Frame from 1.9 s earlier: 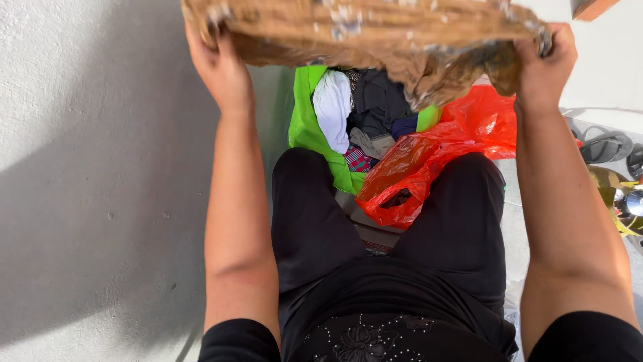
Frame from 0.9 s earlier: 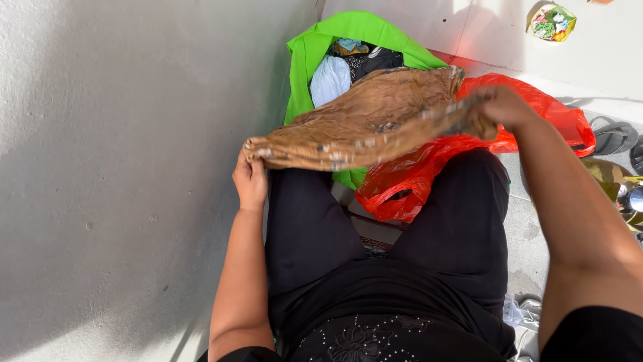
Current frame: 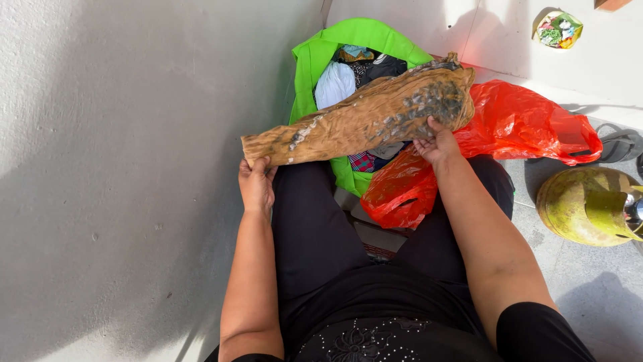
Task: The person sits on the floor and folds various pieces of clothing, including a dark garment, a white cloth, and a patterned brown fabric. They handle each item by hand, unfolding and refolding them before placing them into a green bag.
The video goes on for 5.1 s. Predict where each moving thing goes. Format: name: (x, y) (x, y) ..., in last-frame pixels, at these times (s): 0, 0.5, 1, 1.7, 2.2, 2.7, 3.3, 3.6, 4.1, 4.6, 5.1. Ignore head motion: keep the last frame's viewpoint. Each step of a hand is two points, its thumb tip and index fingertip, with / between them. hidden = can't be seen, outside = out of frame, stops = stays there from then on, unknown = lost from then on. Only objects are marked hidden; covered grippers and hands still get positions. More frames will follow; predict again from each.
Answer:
brown patterned fabric: (367, 116) (375, 128) (404, 105) (375, 129) (374, 127) (378, 129) (372, 129) (372, 130) (370, 132) (373, 123) (380, 129)
left hand: (269, 157)/(259, 153) (287, 164)/(275, 159) (292, 128)/(279, 117) (346, 127)/(335, 129) (358, 129)/(353, 116) (376, 130)/(355, 123) (357, 122)/(340, 121) (371, 129)/(344, 120) (364, 142)/(342, 126) (365, 117)/(341, 116) (383, 149)/(362, 111)
right hand: (430, 114)/(427, 124) (454, 109)/(451, 107) (500, 98)/(499, 87) (358, 175)/(350, 146) (397, 135)/(405, 122) (384, 138)/(393, 127) (380, 155)/(385, 134) (380, 139)/(387, 134) (384, 126)/(391, 120) (361, 161)/(367, 144) (390, 137)/(394, 120)

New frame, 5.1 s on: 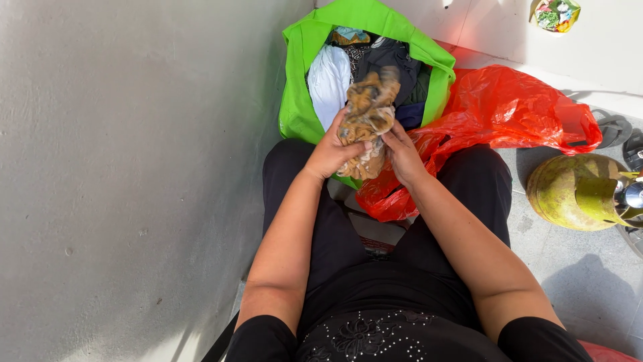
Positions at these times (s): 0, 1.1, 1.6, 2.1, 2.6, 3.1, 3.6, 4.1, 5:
brown patterned fabric: (368, 123) (390, 133) (385, 116) (357, 112) (362, 131) (366, 134) (365, 134) (372, 130) (376, 156)
left hand: (371, 143)/(349, 104) (357, 123)/(359, 108) (337, 117)/(379, 136) (353, 147)/(340, 118) (358, 151)/(345, 119) (361, 154)/(354, 122) (356, 149)/(342, 122) (361, 135)/(331, 105) (360, 141)/(347, 106)
right hand: (378, 131)/(383, 113) (386, 150)/(396, 132) (397, 142)/(403, 122) (409, 123)/(420, 99) (391, 140)/(409, 119) (383, 141)/(378, 132) (378, 146)/(380, 133) (379, 149)/(386, 128) (374, 169)/(380, 138)

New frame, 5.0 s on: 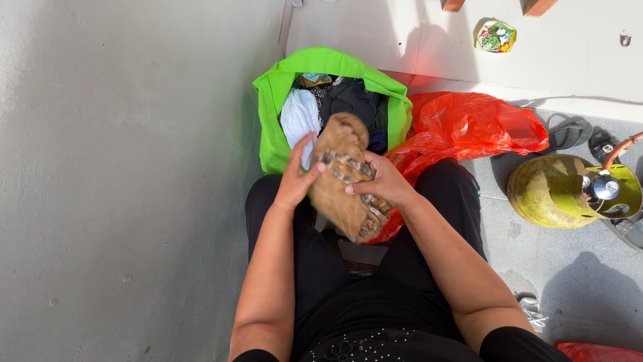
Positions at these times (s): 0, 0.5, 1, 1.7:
brown patterned fabric: (347, 179) (347, 190) (330, 168) (340, 159)
left hand: (329, 167)/(315, 137) (343, 192)/(338, 160) (328, 170)/(314, 148) (339, 173)/(308, 142)
right hand: (346, 191)/(348, 162) (350, 169)/(356, 144) (348, 162)/(357, 140) (345, 178)/(354, 153)

